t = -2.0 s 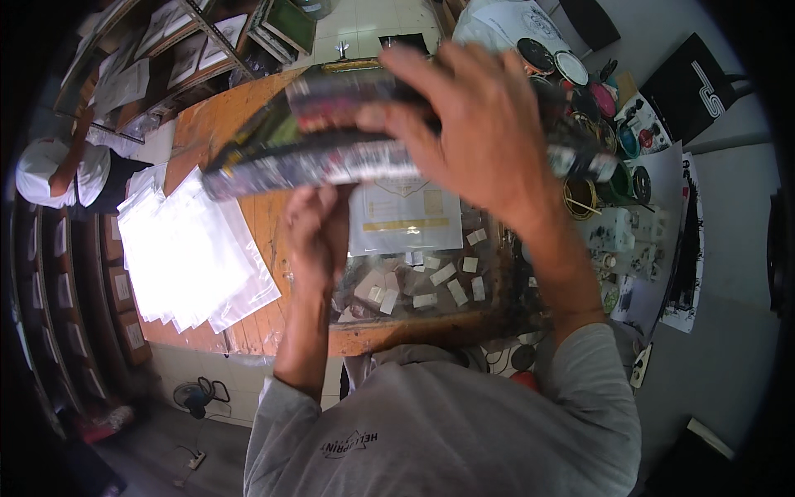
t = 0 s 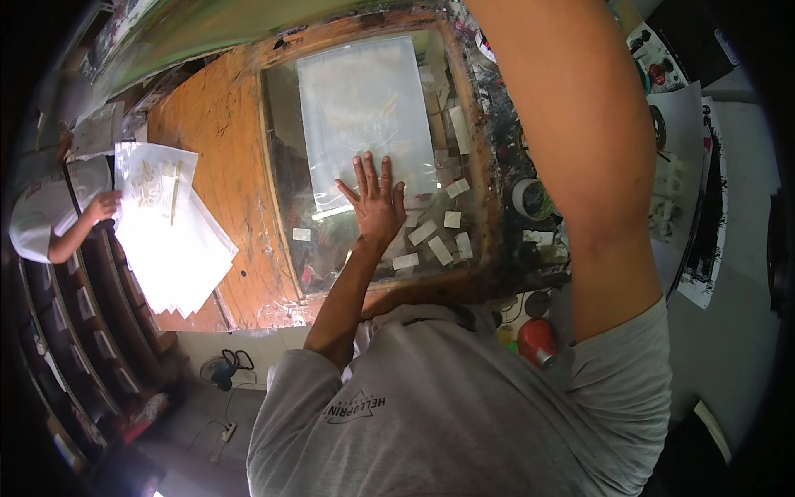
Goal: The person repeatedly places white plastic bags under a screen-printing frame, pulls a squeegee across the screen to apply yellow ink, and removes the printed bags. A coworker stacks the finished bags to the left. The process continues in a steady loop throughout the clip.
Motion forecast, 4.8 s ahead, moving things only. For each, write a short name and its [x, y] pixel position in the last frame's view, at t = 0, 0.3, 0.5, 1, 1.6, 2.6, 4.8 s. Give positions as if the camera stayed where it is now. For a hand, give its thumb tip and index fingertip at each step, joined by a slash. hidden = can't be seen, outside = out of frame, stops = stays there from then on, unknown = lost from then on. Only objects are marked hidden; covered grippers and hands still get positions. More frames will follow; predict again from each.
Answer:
screen-printing frame: hidden hidden [268, 1] [354, 124] [361, 125] [366, 125] hidden
squeegee: hidden hidden outside [374, 154] [360, 97] [367, 122] hidden
white plastic bag: [366, 122] [363, 138] [377, 135] hidden hidden hidden [217, 177]
left hand: [399, 186]/[385, 158] [403, 202]/[392, 174] [407, 204]/[400, 178] [336, 247]/[349, 240] [357, 249]/[360, 246] [351, 245]/[359, 240] [185, 169]/[185, 167]

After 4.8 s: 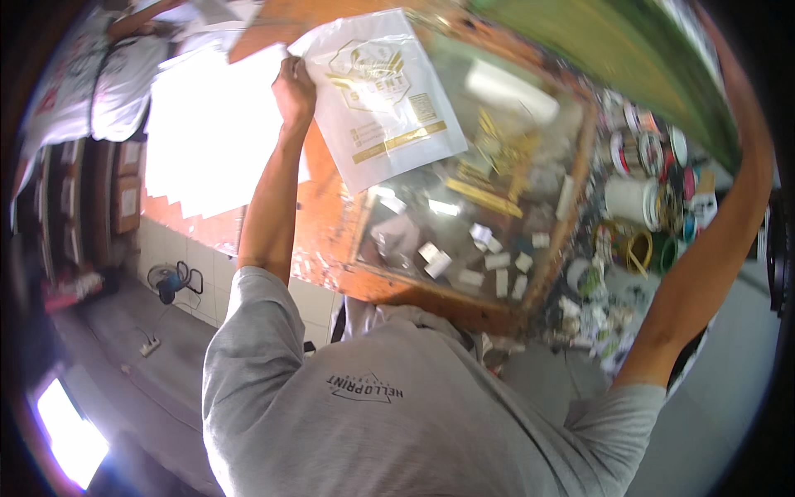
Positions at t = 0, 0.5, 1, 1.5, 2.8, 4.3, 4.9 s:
screen-printing frame: hidden [598, 51] [585, 57] [591, 56] [593, 48] [504, 147] [500, 145]
squeegee: hidden [703, 75] [691, 80] [684, 64] hidden [487, 210] [527, 77]
white plastic bag: [379, 97] [202, 72] stops
white plastic bag: [236, 124] [251, 132] [282, 148] [302, 155] [502, 156] hidden hidden
left hand: [306, 60]/[304, 58] [185, 122]/[169, 126] [226, 122]/[205, 119] [322, 159]/[302, 135] [490, 227]/[497, 199] [437, 228]/[433, 224] [431, 241]/[429, 242]

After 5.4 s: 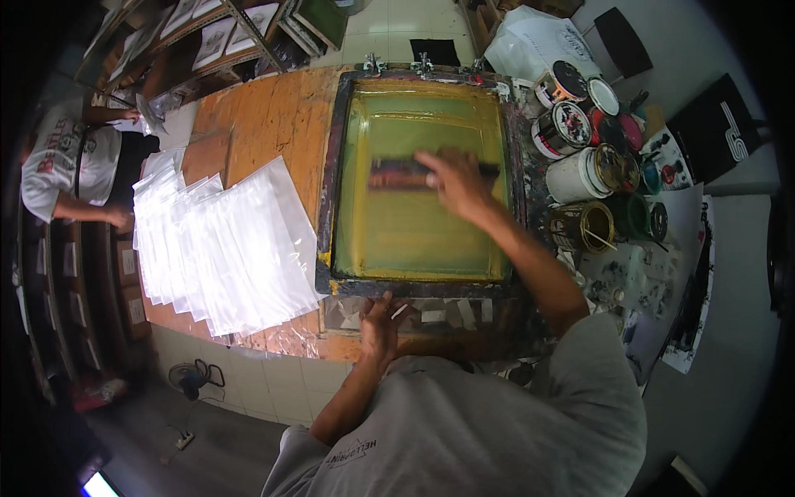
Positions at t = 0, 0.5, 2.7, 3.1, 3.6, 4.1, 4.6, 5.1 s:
screen-printing frame: [420, 184] [443, 162] [371, 72] [435, 175] [420, 185] stops
squeegee: [432, 175] [446, 169] hidden [435, 215] [440, 108] [426, 243] [429, 257] [426, 131]
white plastic bag: [261, 242] [261, 242] [425, 192] [426, 275] stops
left hand: [385, 295]/[384, 297] [348, 242]/[354, 232] [437, 266]/[431, 237] [412, 296]/[394, 257] [387, 293]/[388, 292] [393, 294]/[394, 289] [386, 284]/[394, 277] [383, 293]/[388, 290]
right hand: [435, 181]/[418, 155] [426, 187]/[446, 125] outside [434, 210]/[445, 158] [446, 115]/[437, 98] [431, 253]/[418, 235] [429, 261]/[417, 236] [421, 139]/[414, 108]

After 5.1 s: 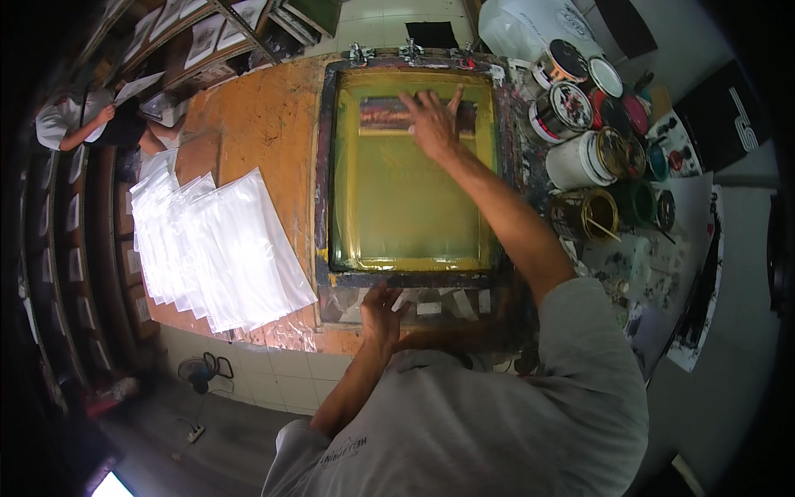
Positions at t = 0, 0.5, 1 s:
screen-printing frame: [414, 171] [413, 177] [393, 198]
squeegee: [417, 117] [419, 122] [400, 205]
left hand: [378, 286]/[383, 282] [375, 289]/[382, 289] [347, 282]/[358, 266]
right hand: [413, 125]/[403, 94] [423, 129]/[412, 102] [400, 234]/[407, 174]

